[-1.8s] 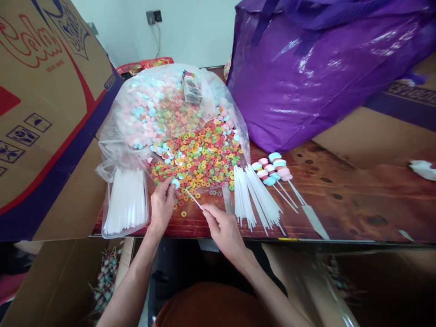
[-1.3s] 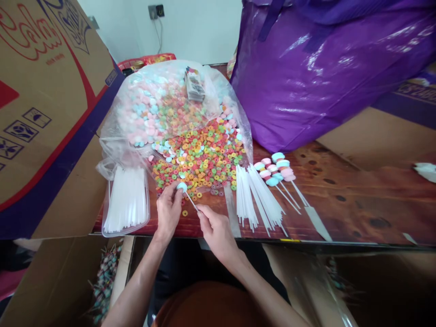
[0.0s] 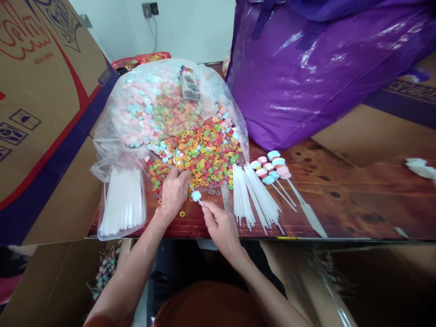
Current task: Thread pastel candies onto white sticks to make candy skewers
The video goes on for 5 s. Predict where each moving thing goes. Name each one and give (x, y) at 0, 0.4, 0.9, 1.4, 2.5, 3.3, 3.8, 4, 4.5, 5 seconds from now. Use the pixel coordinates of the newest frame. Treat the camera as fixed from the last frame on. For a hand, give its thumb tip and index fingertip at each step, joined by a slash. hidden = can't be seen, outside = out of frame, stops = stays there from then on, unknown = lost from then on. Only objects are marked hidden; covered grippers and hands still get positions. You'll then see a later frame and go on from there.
orange candy ring: hidden (184, 183) (184, 186) (181, 187) (192, 191) stops
left hand: (187, 179)/(192, 176) (185, 183)/(186, 180) (185, 185)/(186, 181) (182, 186)/(181, 183) (178, 177)/(183, 174) (174, 160)/(178, 160) (174, 169)/(174, 176) (180, 171)/(181, 174) (174, 178)/(177, 172) (178, 181)/(178, 174)
right hand: (205, 208)/(196, 203) (204, 206)/(195, 200) (205, 206)/(195, 199) (202, 208)/(192, 202) (204, 207)/(199, 209) stops

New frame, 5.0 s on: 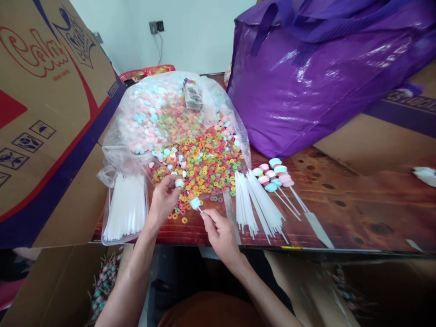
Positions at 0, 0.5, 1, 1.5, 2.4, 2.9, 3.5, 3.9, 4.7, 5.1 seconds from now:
white stick: (200, 210) (198, 210) (197, 213) (204, 211) (211, 213) (207, 215) (206, 215) stops
blue marshmallow: (196, 203) (194, 204) (193, 207) (202, 207) (209, 207) (205, 211) (203, 211) stops
orange candy ring: (193, 199) (190, 199) (191, 202) (197, 202) (207, 202) (202, 206) (201, 207) (200, 209) (200, 204) (198, 205)
pastel pink and white marshmallow: (179, 183) (184, 191) (189, 197) (200, 200) (204, 197) (198, 200) (197, 201) (196, 206) (196, 199) (194, 201)
orange candy ring: hidden hidden hidden hidden hidden (190, 192) (191, 193) (192, 202) (193, 194) (192, 195)
left hand: (181, 187)/(181, 180) (185, 194)/(186, 187) (184, 201)/(191, 192) (197, 204)/(201, 196) (194, 191)/(199, 186) (193, 193)/(188, 189) (193, 193)/(189, 193) (196, 198)/(188, 192) (184, 177)/(186, 172) (187, 175)/(186, 174)
right hand: (206, 214)/(200, 219) (203, 214)/(198, 220) (203, 215)/(199, 222) (206, 211)/(204, 220) (215, 213)/(211, 220) (210, 215)/(207, 222) stops

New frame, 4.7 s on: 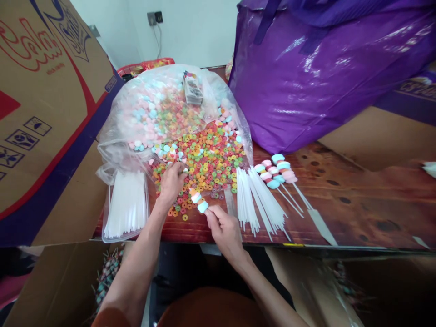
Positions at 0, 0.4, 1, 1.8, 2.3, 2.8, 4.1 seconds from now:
pale blue and white marshmallow: hidden hidden hidden (175, 172) (176, 173) (186, 184) (196, 193)
left hand: (184, 175)/(185, 169) (187, 173)/(186, 172) (179, 170)/(179, 168) (171, 170)/(176, 170) (174, 176)/(178, 170) (186, 187)/(187, 179) (192, 196)/(199, 189)

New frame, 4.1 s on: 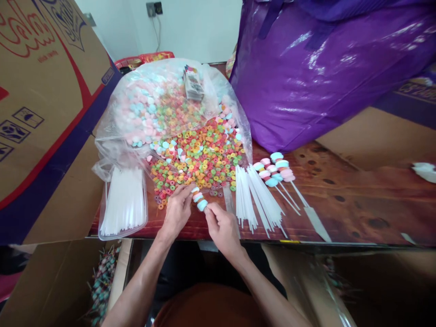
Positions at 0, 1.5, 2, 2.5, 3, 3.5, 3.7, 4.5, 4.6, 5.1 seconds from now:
white stick: (205, 210) (294, 192) stops
blue marshmallow: (202, 204) (280, 177) stops
pastel pink and white marshmallow: (198, 197) (272, 169) stops
pale blue and white marshmallow: (195, 190) (265, 161) stops
white stick: hidden hidden (233, 179) (203, 189) (208, 185) (213, 184) (212, 187) (194, 202) (194, 202) (190, 206)
blue marshmallow: hidden hidden hidden (176, 155) (193, 189) (197, 193) (198, 195) (183, 188) (183, 189) (185, 199)
left hand: (190, 193)/(197, 186) (169, 170)/(173, 169) (163, 148)/(164, 141) (179, 156)/(178, 157) (197, 191)/(195, 186) (197, 197)/(198, 189) (198, 201)/(199, 192) (185, 192)/(182, 184) (185, 193)/(183, 184) (184, 204)/(188, 195)
right hand: (207, 209)/(204, 217) (249, 194)/(247, 194) (239, 196)/(237, 200) (210, 200)/(207, 196) (200, 194)/(197, 193) (198, 195)/(204, 199) (199, 198)/(204, 200) (206, 213)/(194, 200) (205, 212)/(193, 201) (196, 215)/(185, 206)

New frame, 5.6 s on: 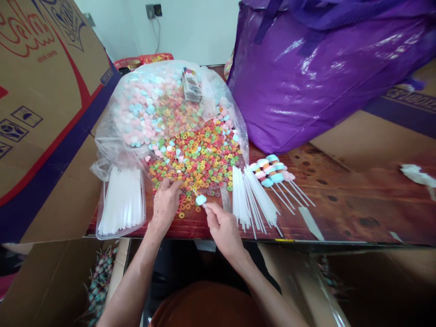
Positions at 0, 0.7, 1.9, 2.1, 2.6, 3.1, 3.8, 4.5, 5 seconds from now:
white stick: (204, 205) (195, 204) (195, 201) (200, 199) stops
blue marshmallow: (201, 200) (191, 199) (191, 195) (197, 195) stops
yellow-green candy ring: hidden (178, 187) (183, 187) (191, 190) stops
pale blue and white marshmallow: hidden hidden hidden hidden hidden hidden (181, 174) (179, 177) (181, 186)
left hand: (178, 189)/(185, 183) (180, 185)/(179, 183) (186, 187)/(183, 182) (195, 188)/(192, 180) (170, 149)/(171, 147) (171, 146)/(173, 139) (178, 176)/(181, 171) (177, 176)/(182, 172) (180, 188)/(186, 184)
right hand: (209, 208)/(202, 208) (201, 208)/(191, 207) (198, 203)/(193, 209) (202, 198)/(200, 208) stops

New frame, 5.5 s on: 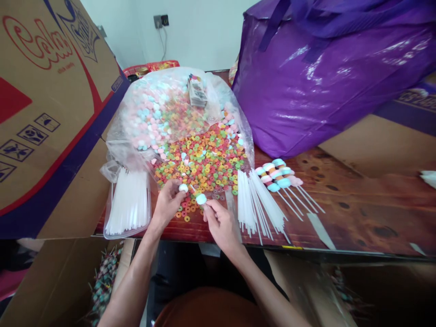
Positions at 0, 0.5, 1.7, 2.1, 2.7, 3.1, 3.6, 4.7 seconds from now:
white stick: (205, 203) (201, 209) (215, 206) (210, 209) (205, 209) (205, 210) (203, 210) (205, 203)
blue marshmallow: (201, 199) (197, 205) (211, 201) (207, 204) (201, 204) (201, 205) (199, 205) (202, 198)
yellow-green candy ring: (197, 194) (193, 201) (208, 197) (204, 200) (197, 200) (197, 201) (195, 201) (199, 195)
pale blue and white marshmallow: (183, 188) (185, 190) (205, 194) (201, 195) (194, 196) (193, 198) (192, 197) (196, 191)
red candy ring: hidden hidden hidden hidden (183, 188) (188, 192) (187, 192) (193, 186)
left hand: (185, 191)/(182, 185) (186, 194)/(187, 185) (173, 186)/(179, 179) (175, 184)/(177, 179) (186, 188)/(183, 185) (192, 192)/(189, 190) (186, 190)/(183, 191) (163, 160)/(166, 156)
right hand: (205, 205)/(202, 213) (204, 211)/(201, 220) (214, 205)/(214, 218) (213, 209)/(210, 217) (207, 209)/(204, 219) (208, 211)/(205, 220) (205, 209)/(201, 217) (207, 203)/(205, 212)

